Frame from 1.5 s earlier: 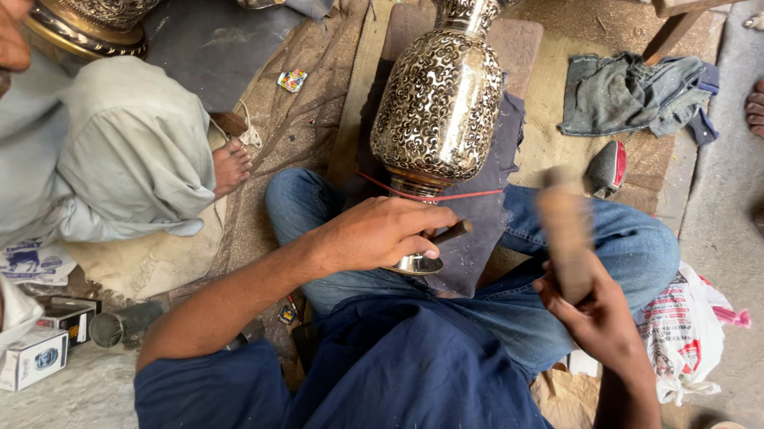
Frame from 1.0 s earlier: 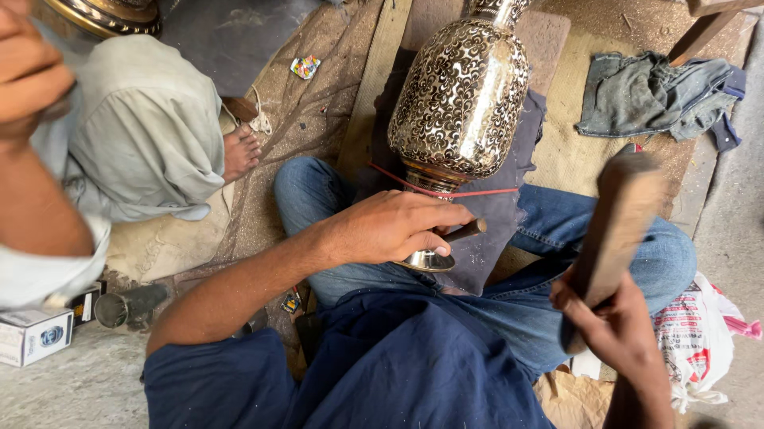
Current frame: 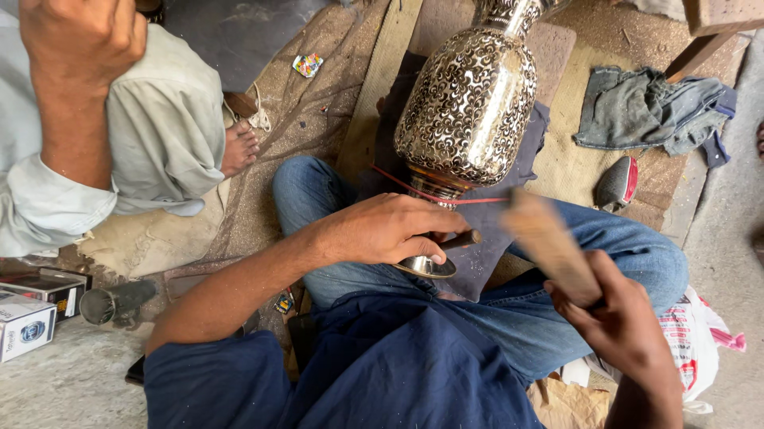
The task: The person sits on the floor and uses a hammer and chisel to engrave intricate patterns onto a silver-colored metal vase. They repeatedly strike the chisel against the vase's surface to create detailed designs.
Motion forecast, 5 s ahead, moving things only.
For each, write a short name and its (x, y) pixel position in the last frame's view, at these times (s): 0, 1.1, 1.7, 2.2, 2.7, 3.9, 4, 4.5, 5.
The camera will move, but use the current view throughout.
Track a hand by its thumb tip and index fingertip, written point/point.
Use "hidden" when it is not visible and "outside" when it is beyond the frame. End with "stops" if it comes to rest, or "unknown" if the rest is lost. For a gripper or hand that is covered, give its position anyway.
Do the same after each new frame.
wooden mallet stick: (554, 250) (632, 251) (596, 237) (632, 235) (663, 227) (586, 249) (577, 252) (543, 260) (549, 258)
plain steel chisel: (456, 242) (443, 244) (429, 242) (427, 239) (428, 238) (434, 237) (431, 235) (426, 237) (421, 236)
left hand: (444, 261)/(467, 227) (437, 263)/(466, 229) (432, 263)/(460, 230) (430, 258)/(458, 222) (428, 260)/(456, 225) (426, 259)/(454, 222) (425, 257)/(453, 221) (427, 259)/(448, 232) (422, 259)/(444, 232)
right hand: (554, 296)/(572, 280) (593, 303)/(603, 287) (606, 293)/(628, 260) (581, 282)/(600, 259) (581, 279)/(601, 243) (591, 298)/(623, 255) (591, 314)/(618, 273) (600, 322)/(613, 281) (608, 317)/(617, 274)

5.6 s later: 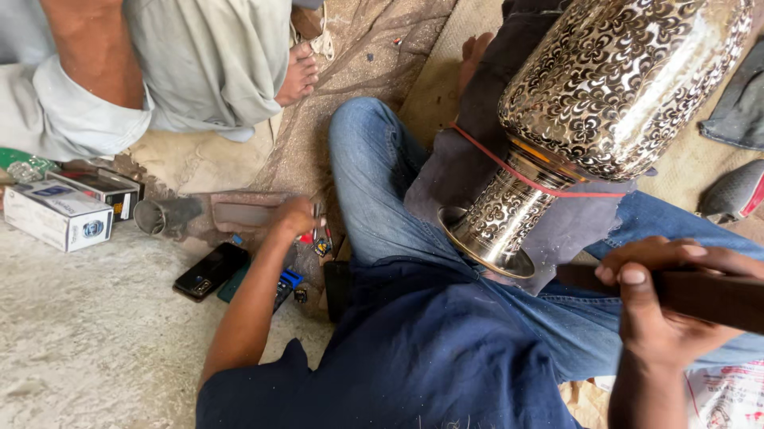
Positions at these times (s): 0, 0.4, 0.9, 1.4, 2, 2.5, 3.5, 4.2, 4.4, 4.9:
wooden mallet stick: (680, 293) (695, 298) (715, 332) (707, 323) (749, 303) (685, 259) (711, 277) (655, 281) (749, 277) (636, 260)
plain steel chisel: (387, 230) (348, 233) (316, 237) hidden hidden hidden hidden hidden hidden hidden
chisel with red band: (307, 237) (311, 217) (317, 184) (456, 164) (508, 215) (511, 219) (506, 217) (500, 212) stops
left hand: (325, 223)/(310, 219) (331, 234)/(319, 231) (317, 174)/(319, 174) (468, 188)/(478, 157) (499, 237)/(543, 197) (495, 237)/(544, 198) (490, 239)/(531, 215) (487, 237)/(516, 215) (483, 235)/(517, 219) (478, 234)/(511, 221)
right hand: (625, 265)/(686, 257) (609, 248)/(665, 253) (614, 258)/(660, 266) (628, 258)/(670, 272) (649, 269)/(679, 267) (681, 328)/(736, 280) (695, 346)/(747, 307) (691, 351)/(728, 311) (700, 345)/(762, 304) (676, 351)/(708, 290)

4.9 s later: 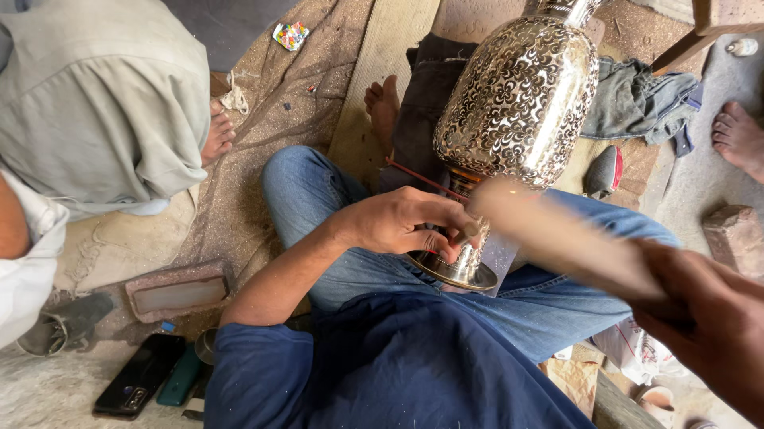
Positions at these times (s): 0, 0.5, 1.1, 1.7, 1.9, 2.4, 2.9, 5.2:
wooden mallet stick: (573, 244) (570, 250) (578, 238) (568, 236) (563, 248) (561, 240) (572, 247) (633, 374)
chisel with red band: (463, 235) (455, 238) (451, 229) (446, 232) (442, 239) (440, 237) hidden hidden
left hand: (449, 258)/(477, 239) (449, 257)/(467, 242) (445, 255)/(450, 244) (442, 252)/(452, 241) stops
right hand: (622, 314)/(631, 257) (639, 314)/(635, 250) (623, 307)/(641, 238) (631, 299)/(636, 226) (620, 306)/(624, 231) (626, 302)/(628, 230) (634, 308)/(629, 233) (553, 328)/(559, 310)

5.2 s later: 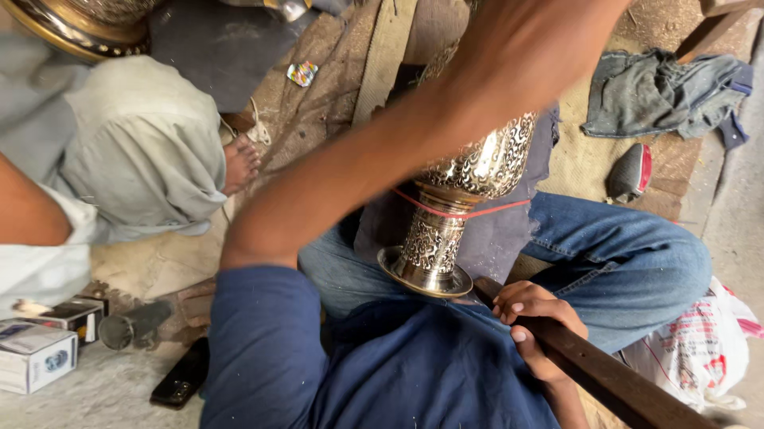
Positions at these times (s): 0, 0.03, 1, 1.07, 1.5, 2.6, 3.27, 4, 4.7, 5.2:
wooden mallet stick: (597, 372) (600, 371) (585, 282) (564, 264) (591, 261) (566, 262) (576, 271) (569, 279) (578, 276) (611, 286)
chisel with red band: hidden hidden (499, 243) (499, 243) (498, 245) (495, 246) (494, 251) stops
right hand: (514, 325)/(520, 307) (516, 323)/(522, 304) (556, 315)/(568, 289) (557, 316)/(574, 293) (574, 326)/(579, 302) (560, 319)/(570, 304) (563, 329)/(573, 310) (567, 342)/(579, 319) (565, 334)/(577, 319) (555, 321)/(570, 313)

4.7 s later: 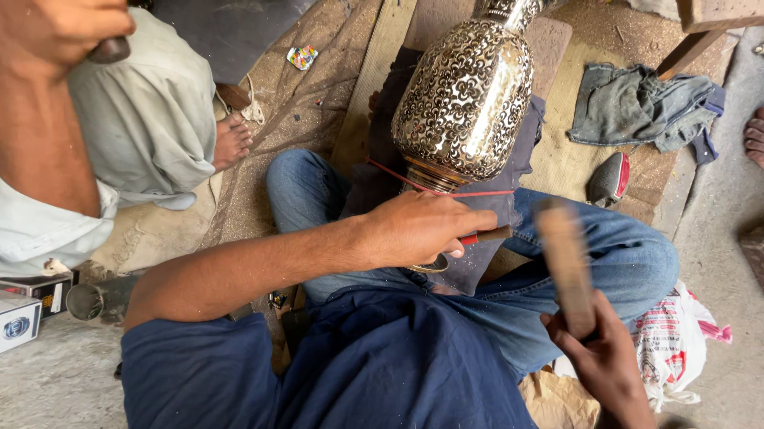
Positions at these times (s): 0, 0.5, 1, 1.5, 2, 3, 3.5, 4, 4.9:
wooden mallet stick: (567, 269) (599, 280) (546, 269) (582, 266) (607, 266) (565, 255) (655, 260) (590, 260) (563, 244)
chisel with red band: (483, 237) (486, 238) (482, 237) (480, 239) (477, 237) (472, 234) (470, 236) (466, 236) (454, 236)
left hand: (459, 253)/(493, 223) (458, 253)/(489, 227) (459, 255)/(488, 229) (456, 253)/(486, 225) (454, 255)/(476, 230) (451, 256)/(472, 227) (448, 255)/(479, 222) (444, 256)/(476, 222) (434, 254)/(460, 226)
right hand: (549, 325)/(561, 311) (541, 311)/(556, 304) (538, 309)/(555, 296) (550, 312)/(564, 292) (550, 303)/(568, 288) (554, 291)/(573, 275) (563, 296)/(583, 276) (567, 296)/(588, 269) (581, 287)/(603, 264)

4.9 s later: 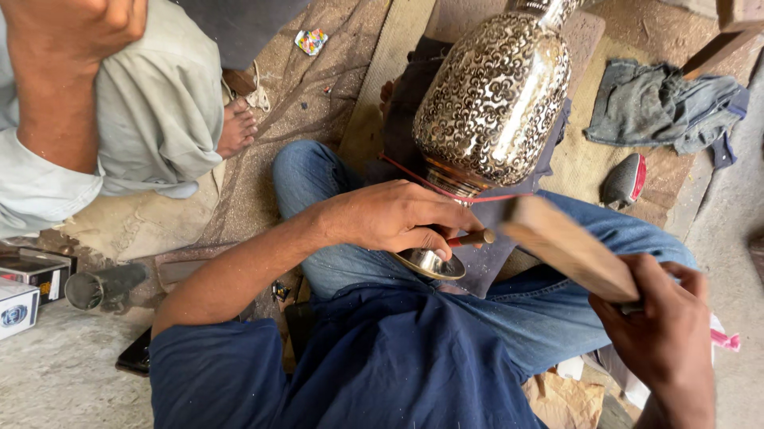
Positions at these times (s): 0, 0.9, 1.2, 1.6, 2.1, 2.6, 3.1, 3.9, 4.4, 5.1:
wooden mallet stick: (573, 250) (651, 239) (574, 251) (575, 250) (587, 250) (640, 236) (583, 250) (631, 244) (631, 255) (624, 256)
chisel with red band: (469, 240) (459, 233) (454, 236) (452, 233) (452, 234) (450, 227) (445, 229) (443, 234) (439, 232) (435, 240)
left hand: (447, 256)/(476, 229) (438, 255)/(471, 225) (435, 254)/(469, 226) (435, 253)/(468, 221) (432, 253)/(460, 225) (430, 248)/(462, 208) (429, 251)/(460, 219) (428, 254)/(454, 224) (426, 254)/(451, 225) (421, 252)/(444, 239)
right hand: (589, 295)/(614, 273) (611, 289)/(637, 270) (615, 294)/(640, 268) (621, 297)/(647, 266) (633, 290)/(653, 253) (637, 284)/(661, 255) (628, 292)/(651, 264) (628, 295)/(653, 264) (659, 304)/(679, 262) (652, 300)/(667, 255)

